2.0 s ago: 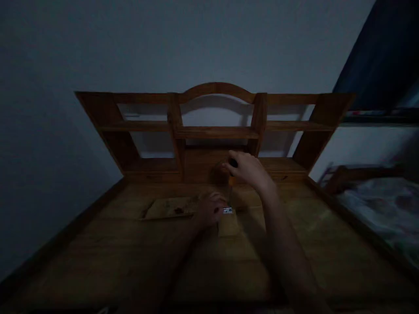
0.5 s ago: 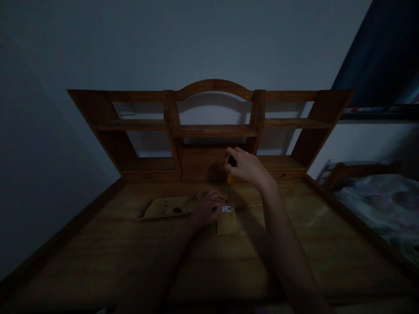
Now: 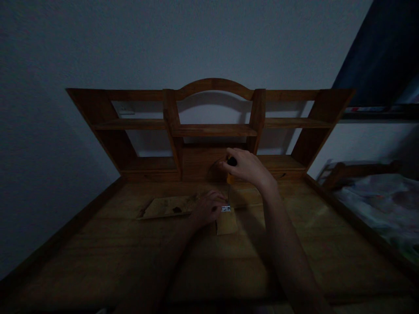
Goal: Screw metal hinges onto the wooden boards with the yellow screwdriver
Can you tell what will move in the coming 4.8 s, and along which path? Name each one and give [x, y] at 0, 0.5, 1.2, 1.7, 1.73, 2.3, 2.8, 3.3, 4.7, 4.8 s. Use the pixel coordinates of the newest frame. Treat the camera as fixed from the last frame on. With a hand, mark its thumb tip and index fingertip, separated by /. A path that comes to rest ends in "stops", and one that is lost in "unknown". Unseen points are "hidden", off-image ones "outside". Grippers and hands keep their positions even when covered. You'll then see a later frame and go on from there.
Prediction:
yellow and black screwdriver: [229, 177] [230, 177] [229, 177] [230, 177] [229, 177] [228, 177] [228, 178] [228, 177] [236, 165] [238, 164]
right hand: [223, 163]/[227, 160] [223, 164]/[226, 161] [224, 166]/[225, 159] [226, 166]/[224, 157] [226, 166]/[224, 157] [225, 167]/[225, 159] [225, 166]/[225, 158] [224, 164]/[225, 159] [236, 154]/[235, 143] [240, 152]/[239, 142]

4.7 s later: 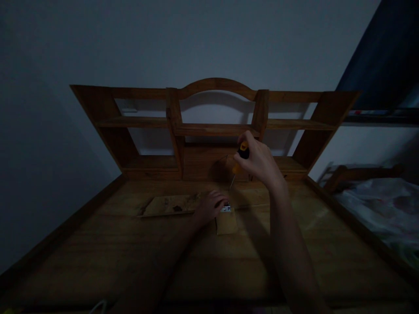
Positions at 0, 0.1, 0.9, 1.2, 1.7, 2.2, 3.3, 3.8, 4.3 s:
yellow and black screwdriver: [238, 165] [240, 164] [259, 159] [264, 158] [270, 157] [270, 157] [273, 157] [275, 157] [286, 157]
right hand: [238, 154]/[237, 143] [242, 152]/[242, 142] [262, 145]/[262, 134] [265, 145]/[268, 133] [272, 143]/[274, 131] [273, 143]/[274, 131] [274, 143]/[277, 130] [279, 142]/[281, 126] [290, 140]/[294, 125]

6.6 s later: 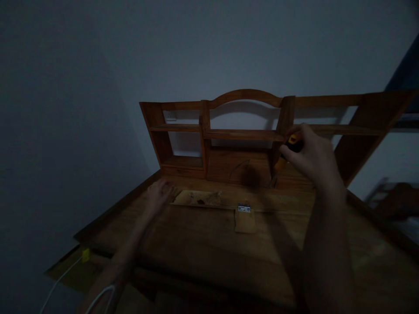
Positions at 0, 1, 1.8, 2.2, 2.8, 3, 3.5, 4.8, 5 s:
yellow and black screwdriver: [283, 159] [243, 174] [243, 176] stops
right hand: [284, 146]/[287, 134] [240, 165]/[241, 161] [239, 165]/[242, 162] [235, 164]/[243, 163] [239, 168]/[239, 161] [238, 166]/[240, 164] [240, 166]/[237, 159] [238, 165]/[238, 162] [240, 164]/[239, 163]

